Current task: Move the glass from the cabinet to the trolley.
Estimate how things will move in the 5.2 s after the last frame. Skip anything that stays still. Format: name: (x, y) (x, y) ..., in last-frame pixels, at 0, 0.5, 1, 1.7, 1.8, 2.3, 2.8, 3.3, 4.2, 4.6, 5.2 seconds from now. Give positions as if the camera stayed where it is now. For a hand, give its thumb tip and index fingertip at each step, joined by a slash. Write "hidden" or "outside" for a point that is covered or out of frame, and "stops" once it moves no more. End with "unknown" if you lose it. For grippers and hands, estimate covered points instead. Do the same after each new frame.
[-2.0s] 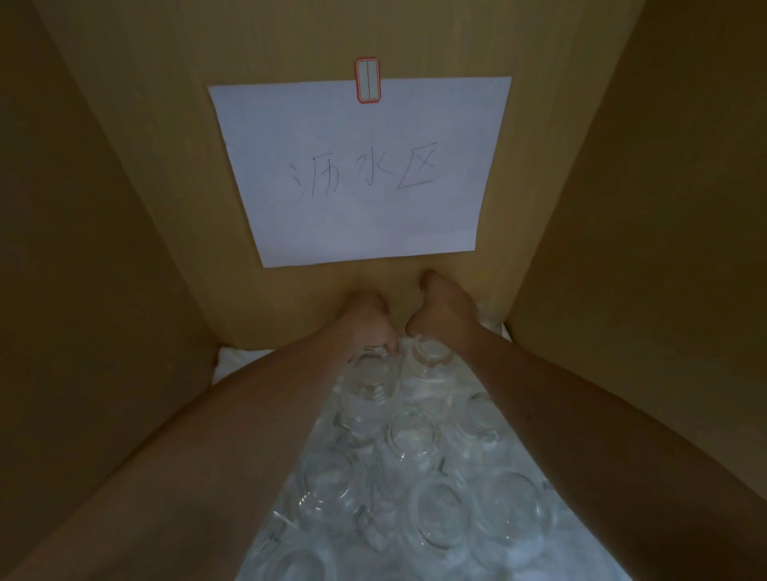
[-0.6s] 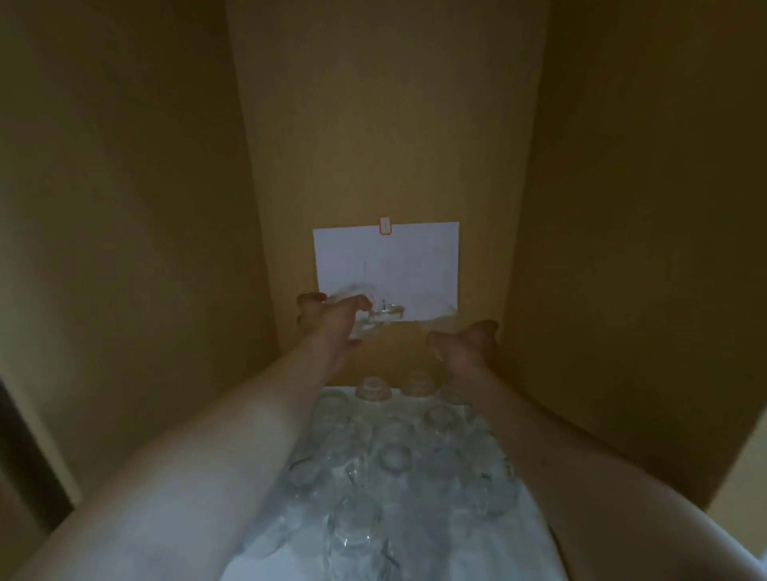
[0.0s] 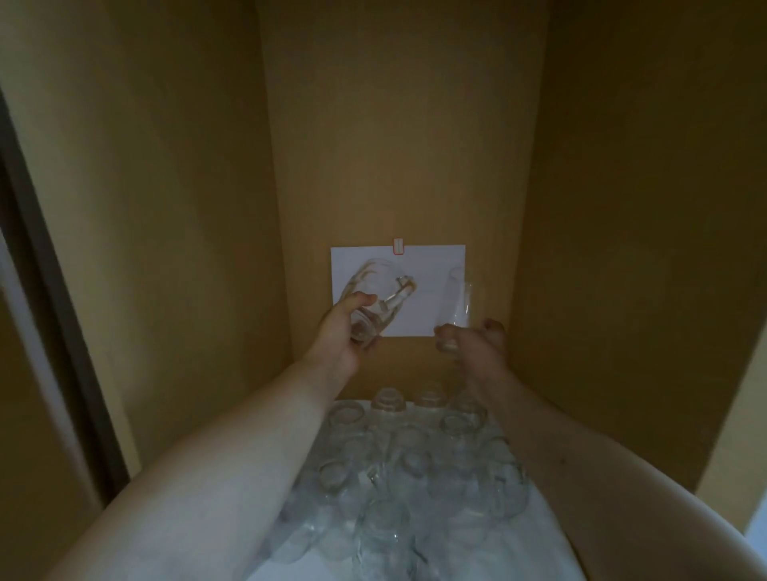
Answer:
dimpled glass mug with handle: (379, 297) (350, 312) (409, 379) outside outside hidden hidden hidden hidden hidden hidden
tall clear glass tumbler: (454, 309) (444, 335) (515, 415) outside outside hidden hidden hidden hidden hidden hidden
left hand: (379, 302)/(371, 299) (365, 313)/(375, 311) (427, 394)/(437, 379) outside outside unknown
right hand: (432, 331)/(472, 318) (410, 366)/(458, 337) (459, 447)/(530, 433) outside outside unknown

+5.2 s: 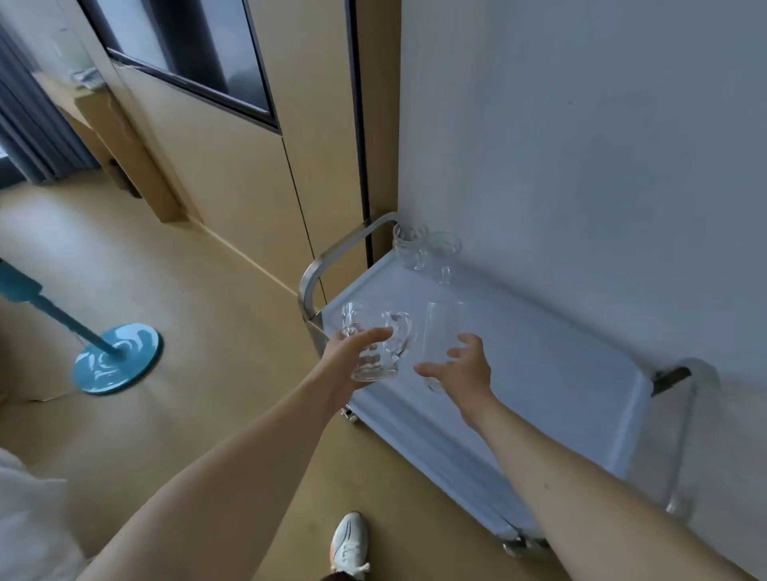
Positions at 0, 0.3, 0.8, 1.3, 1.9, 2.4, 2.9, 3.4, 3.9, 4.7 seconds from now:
dimpled glass mug with handle: (373, 341) (379, 311) (426, 303) (454, 295) (474, 308) (472, 310) (487, 287) (482, 273) stops
tall clear glass tumbler: (443, 343) (447, 330) (484, 327) (511, 318) (531, 328) (532, 332) (534, 325) (535, 313) (529, 308) (524, 295)
left hand: (394, 335)/(384, 330) (396, 301)/(388, 304) (441, 303)/(425, 291) (464, 310)/(446, 285) (476, 327)/(468, 289) (462, 324)/(480, 285) (479, 299)/(494, 263) (475, 285)/(487, 251) (466, 278)/(490, 248) (471, 283)/(488, 247)
right hand: (413, 363)/(455, 335) (414, 340)/(460, 327) (450, 333)/(496, 327) (479, 324)/(521, 324) (497, 335)/(538, 334) (496, 336)/(540, 338) (501, 329)/(542, 332) (503, 318)/(543, 319) (497, 313)/(538, 314) (491, 300)/(535, 300)

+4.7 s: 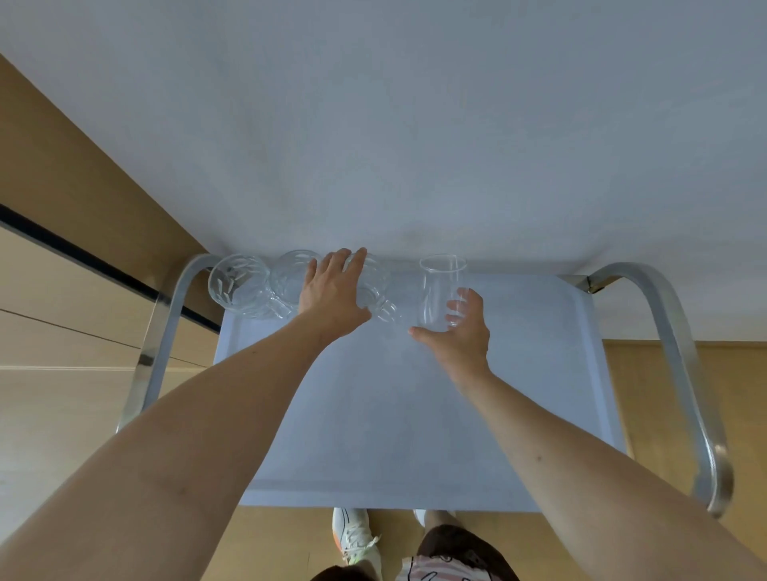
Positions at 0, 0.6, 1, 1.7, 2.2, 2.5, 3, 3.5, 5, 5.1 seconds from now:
tall clear glass tumbler: (442, 295) (430, 302) (433, 296) (405, 359) (435, 492) outside outside (363, 538) (327, 379) (323, 371)
left hand: (368, 308)/(359, 245) (375, 314)/(354, 248) (349, 321)/(330, 249) (308, 378)/(278, 311) (327, 513)/(287, 441) outside/(304, 557) outside (322, 565)/(299, 520) (305, 395)/(296, 382) (304, 394)/(298, 381)
right hand: (409, 327)/(454, 291) (397, 336)/(445, 298) (397, 333)/(447, 293) (363, 407)/(427, 350) (385, 550)/(457, 471) outside/(466, 564) outside outside/(375, 522) (309, 400)/(337, 367) (305, 391)/(333, 360)

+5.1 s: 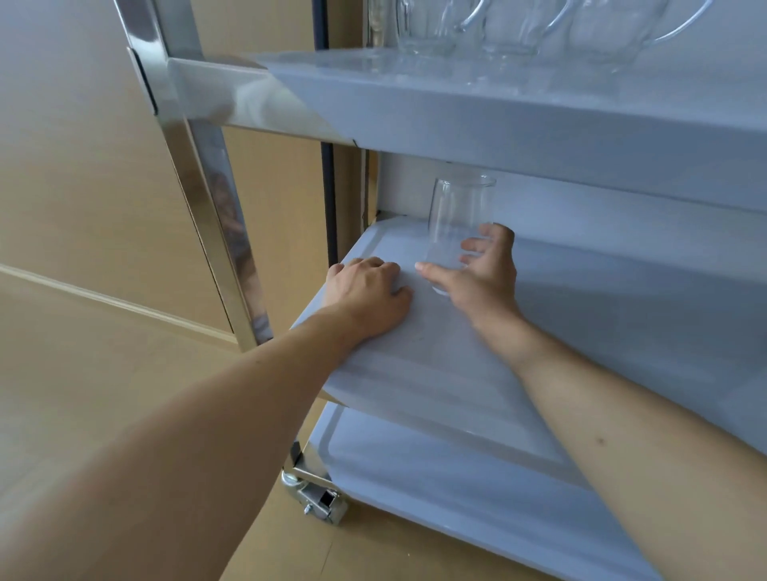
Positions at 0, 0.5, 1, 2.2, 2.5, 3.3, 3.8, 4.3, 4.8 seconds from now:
tall clear glass tumbler: (459, 232) (422, 185) (403, 186) hidden hidden hidden hidden hidden hidden
left hand: (403, 283)/(393, 277) (400, 283)/(385, 291) (400, 281)/(384, 290) (403, 294)/(387, 276) (412, 326)/(389, 295) unknown
right hand: (417, 260)/(476, 228) (388, 213)/(440, 183) (377, 216)/(423, 185) (441, 313)/(462, 297) (461, 362)/(486, 330) unknown

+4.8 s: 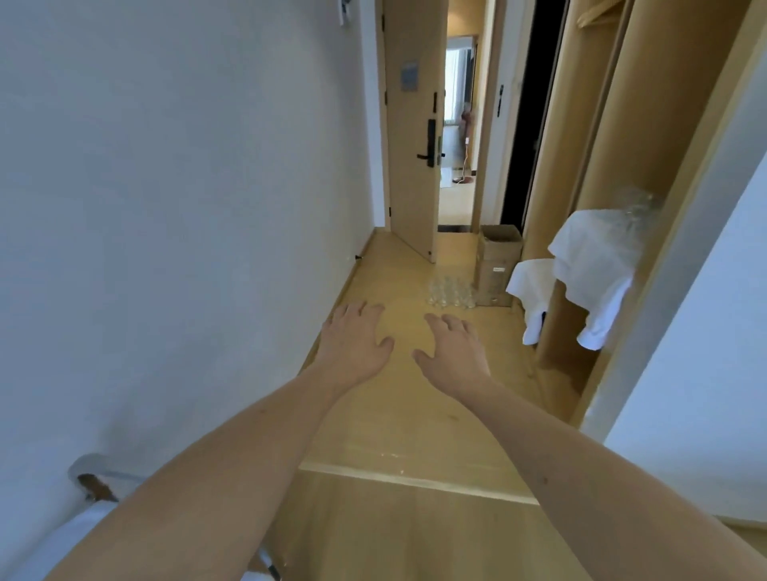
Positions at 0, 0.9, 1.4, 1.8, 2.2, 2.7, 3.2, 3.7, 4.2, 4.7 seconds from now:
left hand: (390, 339)/(378, 305) (463, 241)/(464, 225) (477, 222)/(481, 209) (509, 216)/(515, 203) (552, 209)/(558, 197) (595, 206)/(606, 194) (614, 186)/(630, 178) (628, 180)/(643, 172) (681, 182)/(695, 175) (747, 200)/outside
right hand: (415, 349)/(430, 316) (476, 254)/(494, 239) (493, 236)/(512, 224) (523, 226)/(541, 216) (561, 219)/(582, 210) (605, 214)/(628, 206) (625, 192)/(651, 186) (643, 187)/(670, 181) (694, 186)/(723, 181) outside

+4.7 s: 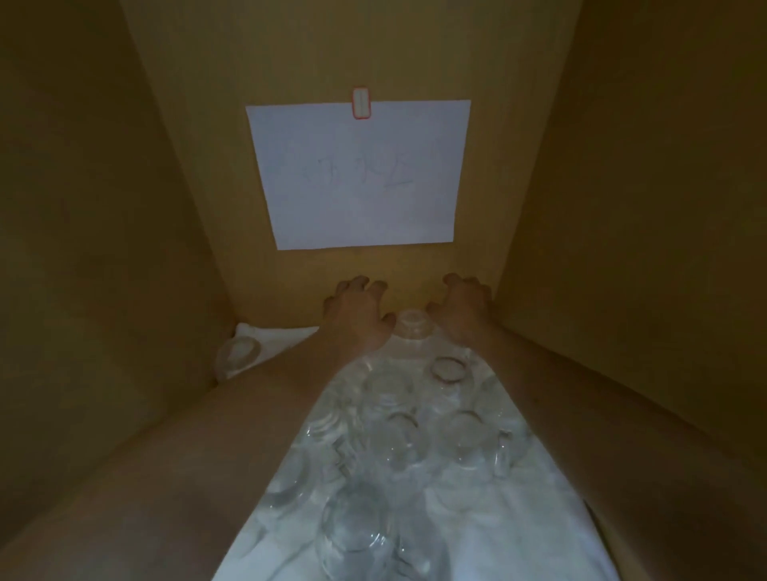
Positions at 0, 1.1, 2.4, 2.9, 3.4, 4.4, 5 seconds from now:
dimpled glass mug with handle: hidden (413, 270) (325, 275) (344, 238) (397, 322) hidden hidden
tall tapered clear glass: (238, 359) hidden (241, 340) (222, 253) (260, 274) outside hidden
left hand: (393, 313)/(382, 279) (319, 300)/(311, 266) (245, 339)/(251, 290) (261, 251)/(216, 240) (284, 297)/(269, 307) outside unknown
right hand: (432, 305)/(448, 287) (398, 282)/(407, 230) (338, 271)/(343, 271) (360, 241)/(354, 231) (411, 315)/(398, 308) unknown

